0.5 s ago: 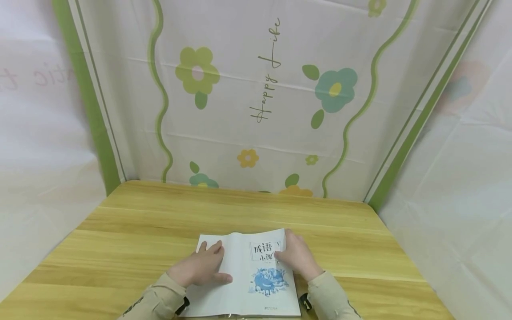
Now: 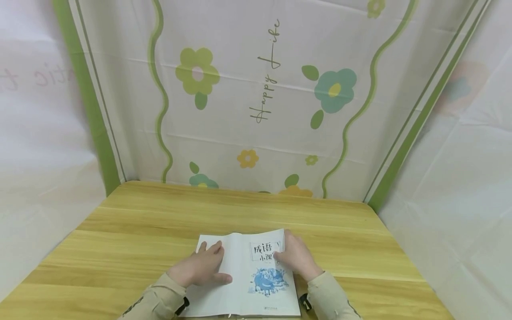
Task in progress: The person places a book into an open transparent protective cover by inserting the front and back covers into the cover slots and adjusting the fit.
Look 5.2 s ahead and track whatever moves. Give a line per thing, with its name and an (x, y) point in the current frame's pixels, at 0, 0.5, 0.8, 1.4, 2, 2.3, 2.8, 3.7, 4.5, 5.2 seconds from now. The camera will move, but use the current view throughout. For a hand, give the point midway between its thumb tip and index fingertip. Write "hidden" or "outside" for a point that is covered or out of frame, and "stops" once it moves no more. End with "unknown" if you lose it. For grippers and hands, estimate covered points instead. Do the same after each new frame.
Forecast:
right hand: (277, 248) (276, 254) (277, 257) (277, 260) (279, 255) (280, 252) (279, 251) (275, 248) (273, 253) (271, 253)

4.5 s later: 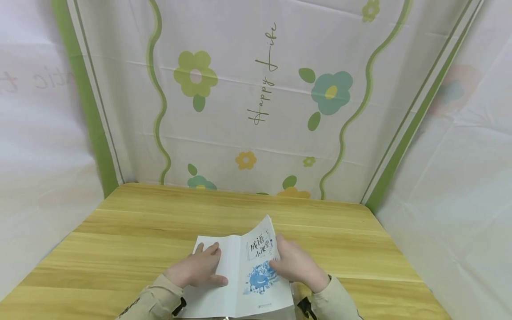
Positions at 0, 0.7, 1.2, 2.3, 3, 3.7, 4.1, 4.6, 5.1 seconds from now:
left hand: (221, 269) (221, 269) (221, 265) (251, 243) (263, 238) (259, 241) stops
right hand: (271, 253) (269, 254) (268, 254) (267, 256) (266, 255) (266, 257) (266, 256) (269, 240) (269, 261)

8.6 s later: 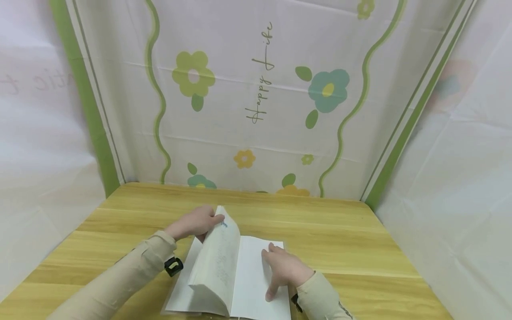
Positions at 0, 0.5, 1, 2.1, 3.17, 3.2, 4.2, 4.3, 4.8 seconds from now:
left hand: (219, 226) (208, 230) (200, 236) (197, 243) (197, 244) (197, 244) (194, 245) stops

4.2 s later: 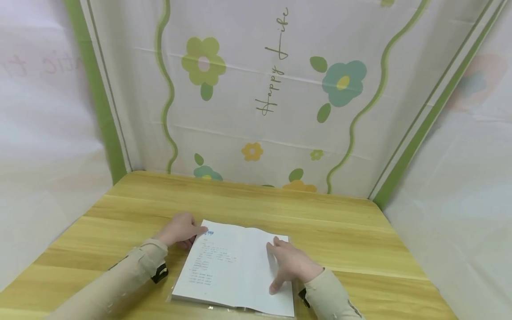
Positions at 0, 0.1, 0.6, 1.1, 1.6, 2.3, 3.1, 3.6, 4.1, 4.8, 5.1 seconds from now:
white paperback book: (238, 268) (237, 267) (238, 268) (239, 267) (237, 266) (238, 266) (231, 264) stops
left hand: (200, 237) (201, 237) (200, 238) (234, 244) (248, 249) (251, 252) (250, 250) (246, 251) stops
right hand: (268, 270) (268, 270) (269, 270) (273, 257) (279, 248) (283, 238) (269, 235) (264, 235) (263, 235) (266, 236) (267, 242)

